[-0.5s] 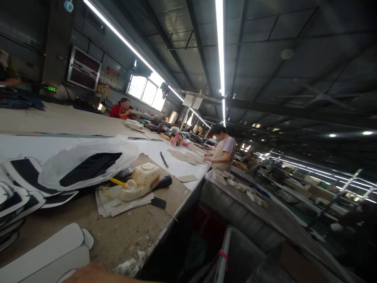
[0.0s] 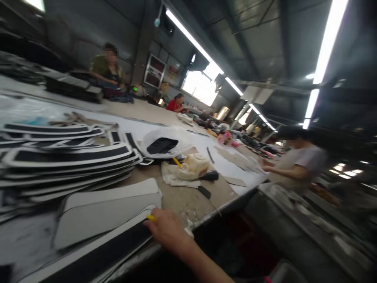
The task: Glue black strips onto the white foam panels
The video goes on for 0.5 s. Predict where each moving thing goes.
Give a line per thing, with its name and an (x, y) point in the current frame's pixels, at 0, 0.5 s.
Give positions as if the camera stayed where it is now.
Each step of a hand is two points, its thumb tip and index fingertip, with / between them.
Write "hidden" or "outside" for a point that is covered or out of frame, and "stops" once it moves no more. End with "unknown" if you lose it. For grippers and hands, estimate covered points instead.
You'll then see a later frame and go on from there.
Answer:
white foam panel with black strip: (94, 255) (88, 272)

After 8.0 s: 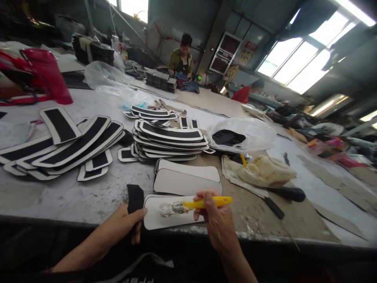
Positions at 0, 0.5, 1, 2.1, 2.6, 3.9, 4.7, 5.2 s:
yellow-handled glue brush: (196, 204) (178, 208) (221, 206) (248, 219) (158, 242) (178, 234) (267, 223) (165, 199)
bunch of black strips: (135, 201) (134, 201) (135, 202) (116, 200) (125, 229) (127, 224) (122, 216) (128, 207)
black strip: hidden hidden hidden hidden hidden (157, 209) (245, 220) (172, 213)
left hand: (151, 207)/(140, 230) (148, 208)/(138, 231) (149, 211)/(139, 234) (132, 207)/(128, 228) (142, 243)/(139, 279) (154, 224)/(153, 236) (143, 214)/(140, 226) (144, 212)/(135, 225)
right hand: (206, 193)/(199, 197) (189, 193)/(184, 200) (221, 197)/(218, 202) (229, 206)/(222, 217) (134, 228)/(146, 236) (161, 214)/(165, 222) (242, 204)/(238, 202) (161, 207)/(164, 209)

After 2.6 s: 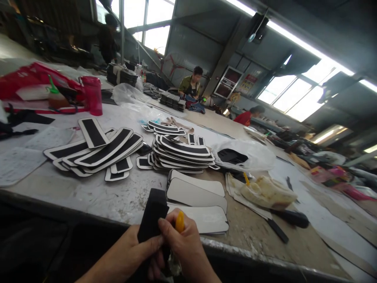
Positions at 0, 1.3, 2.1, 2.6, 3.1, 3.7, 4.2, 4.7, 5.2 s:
yellow-handled glue brush: (178, 234) (193, 231) (267, 227) (177, 205) (176, 205) (180, 207) (220, 214) stops
bunch of black strips: (153, 220) (153, 218) (144, 213) (148, 207) (149, 204) (155, 204) (152, 203) (153, 203) (156, 203)
white foam panel: (196, 219) (196, 219) (196, 219) (192, 213) (192, 211) (195, 215) (190, 218) stops
black strip: hidden (175, 209) (248, 222) (183, 218) (184, 217) (188, 218) (188, 218) (186, 221) (190, 218)
left hand: (168, 231)/(163, 264) (175, 219)/(172, 232) (161, 214)/(158, 225) (160, 213)/(154, 224) (161, 213)/(156, 219) (166, 211)/(160, 225) (163, 210)/(149, 231) (166, 213)/(149, 233) (168, 211)/(155, 231)
right hand: (160, 220)/(167, 230) (181, 212)/(182, 221) (247, 210)/(243, 210) (174, 211)/(176, 214) (173, 209)/(175, 212) (179, 216)/(182, 216) (218, 215)/(220, 218) (215, 215)/(217, 217) (214, 215)/(216, 218)

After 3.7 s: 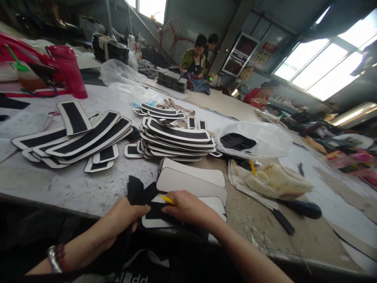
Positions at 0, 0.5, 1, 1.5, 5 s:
yellow-handled glue brush: (168, 200) (216, 207) (216, 204) (217, 204) (216, 210)
bunch of black strips: (138, 198) (136, 197) (137, 197) (139, 198) (73, 185)
white foam panel: (184, 212) (179, 213) (178, 214) (181, 213) (88, 136)
black strip: (178, 213) (176, 212) (173, 215) (178, 214) (89, 136)
left hand: (152, 206)/(142, 222) (150, 204)/(130, 229) (153, 207)/(130, 230) (153, 206)/(135, 230) (102, 187)/(84, 208)
right hand: (167, 211)/(171, 211) (215, 208)/(216, 211) (211, 207)/(213, 209) (211, 207)/(213, 209) (231, 186)/(215, 194)

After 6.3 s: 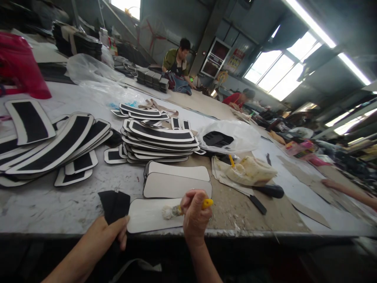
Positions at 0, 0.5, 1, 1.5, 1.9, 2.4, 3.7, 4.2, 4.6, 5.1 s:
yellow-handled glue brush: (187, 208) (218, 209) (227, 215) (146, 243) (163, 245) (191, 234) (163, 255) (162, 210) (157, 204) (156, 204)
bunch of black strips: (114, 211) (115, 212) (99, 214) (98, 239) (125, 256) hidden (90, 261) (98, 224) (109, 213) (120, 201)
black strip: hidden hidden hidden (125, 223) (154, 220) (180, 225) (138, 251) (158, 226) (163, 216) (164, 215)
left hand: (132, 215)/(120, 242) (130, 217)/(121, 249) (124, 212)/(106, 247) (123, 238)/outside (140, 267)/outside unknown
right hand: (200, 192)/(188, 197) (222, 198)/(212, 201) (236, 194)/(220, 200) (122, 227)/(132, 239) (167, 207)/(167, 221) (185, 202)/(187, 215) (146, 248)/(151, 262) (152, 219)/(161, 228) (151, 209)/(155, 216) (152, 208)/(154, 213)

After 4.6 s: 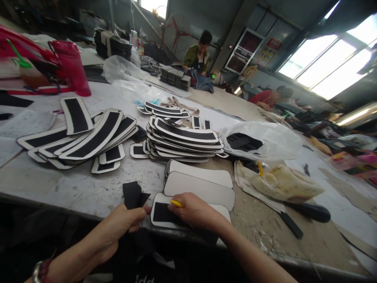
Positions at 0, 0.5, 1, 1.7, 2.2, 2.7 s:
yellow-handled glue brush: (177, 204) (175, 204) (175, 201) (201, 211) (220, 215) (220, 214)
bunch of black strips: (134, 205) (143, 195) (145, 194) (146, 196) (145, 200) (143, 200)
white foam panel: (191, 214) (192, 214) (193, 216) (189, 217) (181, 219) (179, 218)
right hand: (171, 208)/(175, 215) (172, 207)/(173, 212) (172, 206)/(173, 211) (197, 219)/(200, 220) (217, 217)/(219, 221) (215, 216)/(217, 220)

